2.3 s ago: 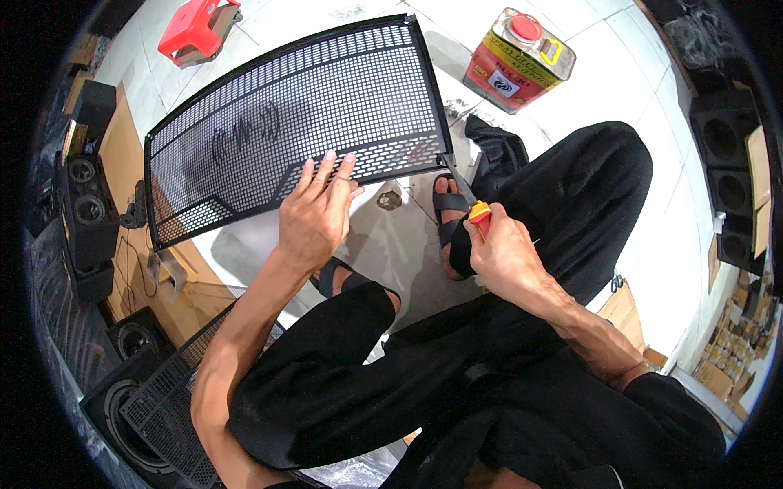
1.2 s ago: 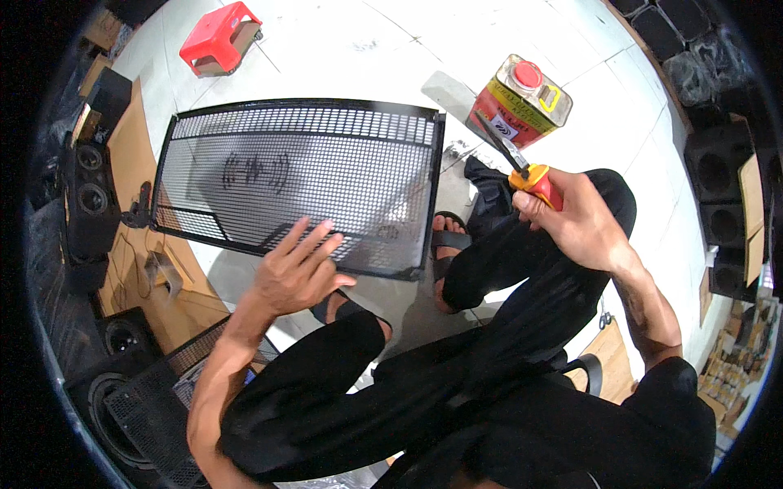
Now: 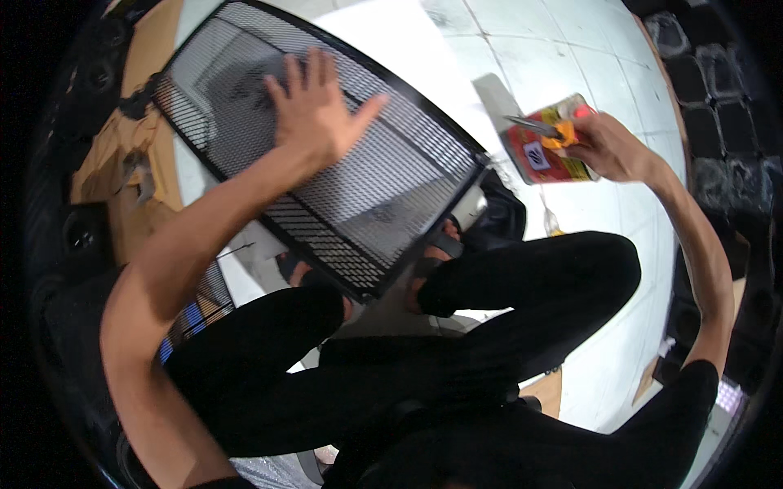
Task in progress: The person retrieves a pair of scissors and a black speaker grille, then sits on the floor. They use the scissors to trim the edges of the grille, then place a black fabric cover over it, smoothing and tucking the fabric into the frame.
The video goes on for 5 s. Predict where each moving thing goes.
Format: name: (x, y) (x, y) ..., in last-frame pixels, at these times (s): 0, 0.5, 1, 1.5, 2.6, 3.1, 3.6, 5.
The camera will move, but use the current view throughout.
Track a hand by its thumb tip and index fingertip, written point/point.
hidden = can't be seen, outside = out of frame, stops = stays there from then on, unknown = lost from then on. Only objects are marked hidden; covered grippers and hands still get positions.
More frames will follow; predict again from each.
black mesh speaker grille: (321, 153) (331, 158) (351, 159) (347, 180) (348, 174) hidden hidden (352, 172)
orange-handled pliers: (558, 133) (579, 144) (556, 211) (541, 226) (526, 237) (528, 237) (528, 234) (524, 230)
left hand: (381, 105)/(323, 55) (386, 167)/(383, 86) (386, 144)/(403, 73) stops
right hand: (562, 151)/(561, 137) (569, 165)/(573, 159) (570, 219)/(558, 208) (566, 232)/(559, 222) (543, 261)/(534, 239) (546, 253)/(530, 236) (552, 237)/(529, 226) (552, 234)/(520, 218)

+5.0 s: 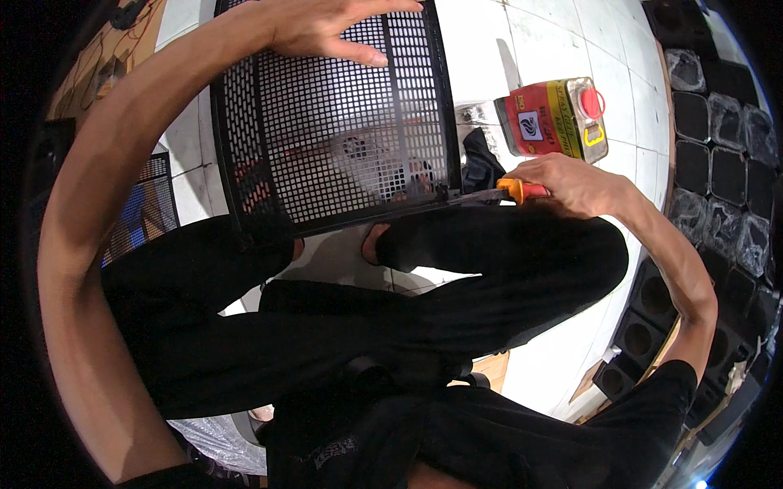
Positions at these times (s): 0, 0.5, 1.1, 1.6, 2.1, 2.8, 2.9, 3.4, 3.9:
black mesh speaker grille: (333, 86) (333, 74) (335, 56) (326, 44) (326, 44) (326, 44) (326, 44) (328, 41) (320, 40)
orange-handled pliers: (508, 191) (504, 190) (598, 189) (603, 191) (599, 189) (610, 196) (609, 195) (641, 242) (586, 281)
left hand: (374, 69)/(416, 3) (372, 69)/(416, 4) (368, 57)/(401, 7) (247, 3)/outside unknown
right hand: (537, 201)/(505, 176) (541, 199)/(509, 174) (605, 216)/(609, 184) (604, 219)/(614, 185) (603, 217)/(610, 186) (610, 217)/(618, 186) (608, 217)/(618, 186) (635, 243)/(631, 232) (571, 281)/(560, 275)

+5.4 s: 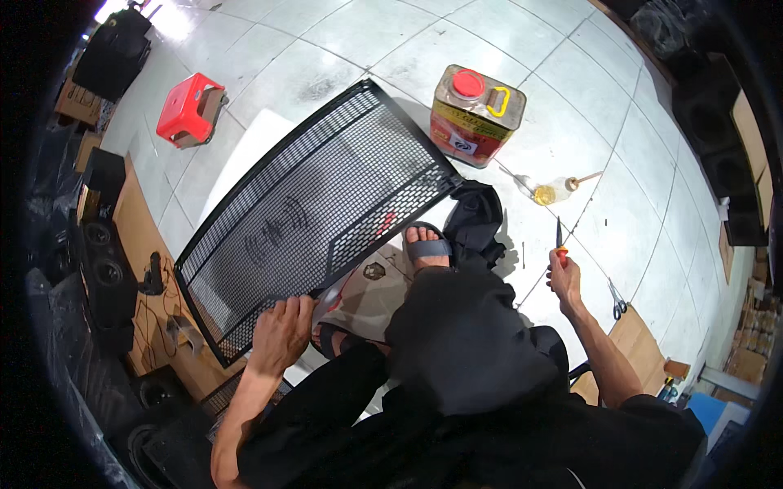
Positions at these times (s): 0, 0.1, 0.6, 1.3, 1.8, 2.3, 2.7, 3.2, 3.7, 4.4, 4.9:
black mesh speaker grille: (312, 214) (313, 209) (310, 206) (306, 213) (294, 217) (286, 220) (284, 222) (299, 207) (292, 216) (289, 222) (265, 247)
orange-handled pliers: (560, 249) (556, 250) (537, 245) (539, 247) (541, 249) (541, 249) (541, 249) (541, 249) (541, 249) (541, 249) hidden
black fabric cover: (475, 225) (475, 225) (475, 225) (488, 229) (485, 202) (482, 199) (482, 199) (479, 211) (484, 222) (628, 142) (747, 282)
left hand: (313, 308)/(303, 309) (312, 308)/(302, 309) (306, 293)/(297, 299) (291, 310)/(271, 305) (289, 314)/(267, 297) (276, 311)/(274, 291) (276, 318)/(277, 299) (260, 315)/(263, 297) (273, 308)/(269, 296) (263, 302)/(256, 294) (546, 371)/(520, 108)
right hand: (553, 253)/(551, 263) (547, 256)/(551, 262) (529, 257)/(545, 252) (512, 210)/(509, 215) (474, 246)/(496, 217) (479, 255)/(482, 250) (497, 240)/(503, 243) (480, 250)/(491, 240) (523, 213)/(523, 224) (712, 95)/(693, 83) unknown

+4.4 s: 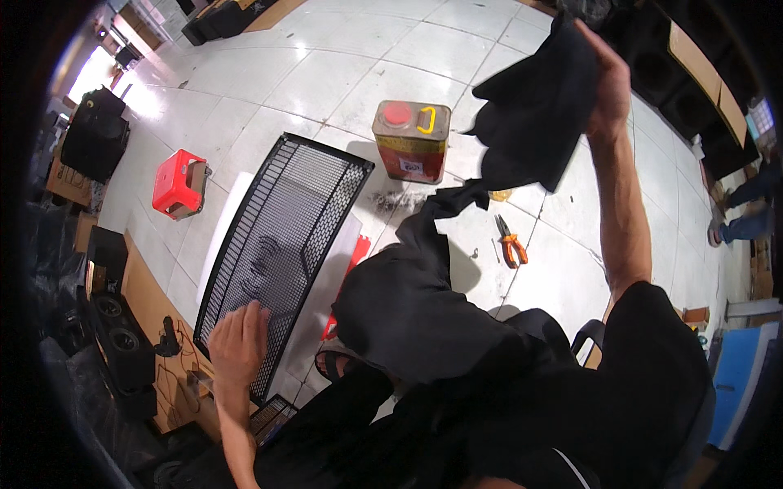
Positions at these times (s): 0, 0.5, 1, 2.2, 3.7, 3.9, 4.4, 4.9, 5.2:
black mesh speaker grille: (279, 251) (229, 307) stops
black fabric cover: (536, 112) (563, 132) (207, 239) (300, 317) (310, 294) (309, 310) (293, 307) (288, 295) (305, 269)
left hand: (263, 312)/(255, 302) (396, 255)/(341, 119) (134, 360)/(135, 349) (305, 389)/(289, 383) (269, 392)/(257, 382) (251, 399)/(249, 391) (236, 402)/(234, 396) (224, 397)/(222, 392) (205, 394)/(205, 388)

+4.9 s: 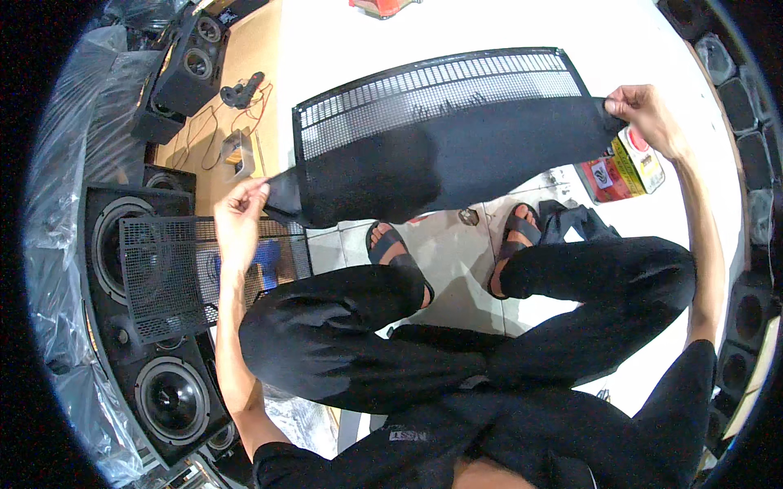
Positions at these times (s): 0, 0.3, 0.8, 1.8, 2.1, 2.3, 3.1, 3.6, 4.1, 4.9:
black fabric cover: (440, 159) (459, 152) (528, 160) (544, 165) (550, 167) (543, 169) (416, 59) (440, 148) stops
left hand: (266, 188)/(268, 181) (246, 169)/(251, 164) (328, 211)/(323, 202) (423, 223)/(412, 216) (416, 225)/(405, 222) (407, 230)/(399, 226) (133, 130)/(144, 121) (243, 252)/(240, 249) (288, 255)/(292, 247) (292, 178)/(305, 176)
right hand: (607, 104)/(610, 113) (605, 85)/(602, 90) (601, 97)/(596, 101) (609, 96)/(606, 101) (612, 99)/(610, 103) (613, 102)/(612, 105) (679, 32)/(669, 35) (634, 175)/(638, 169) (596, 177)/(601, 174) (549, 80)/(554, 82)

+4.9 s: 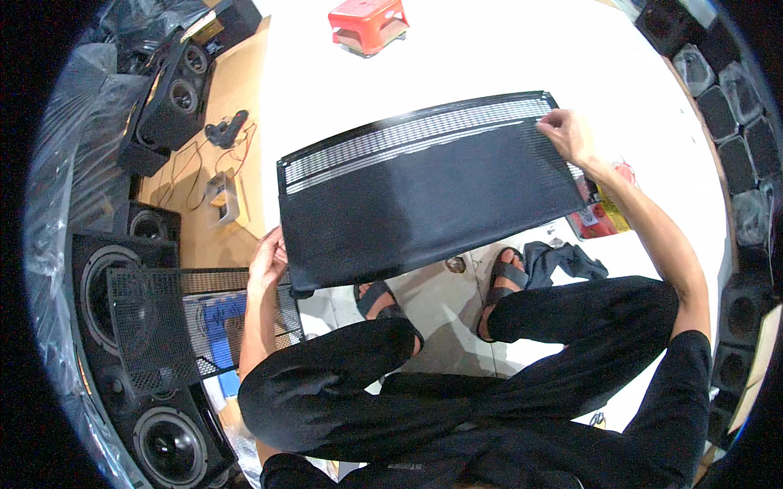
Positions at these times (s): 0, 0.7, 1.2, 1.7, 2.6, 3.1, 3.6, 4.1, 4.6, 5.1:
black fabric cover: (428, 205) (431, 205) (435, 192) (432, 184) (431, 187) (428, 189) (423, 188) (426, 188) (438, 180) (448, 177)
left hand: (280, 226)/(292, 223) (262, 225)/(269, 223) (227, 211)/(238, 210) (239, 187)/(244, 189) (252, 183)/(254, 189) (259, 181)/(262, 184) (245, 178)/(249, 184) (259, 180)/(259, 185) (317, 210)/(300, 182) (351, 251)/(338, 196)
right hand: (538, 126)/(543, 126) (561, 126)/(563, 124) (590, 117)/(597, 129) (575, 99)/(579, 108) (560, 100)/(563, 105) (563, 100)/(567, 104) (565, 101)/(570, 103) (563, 101)/(568, 103) (556, 121)/(568, 103) (556, 118)/(568, 103)

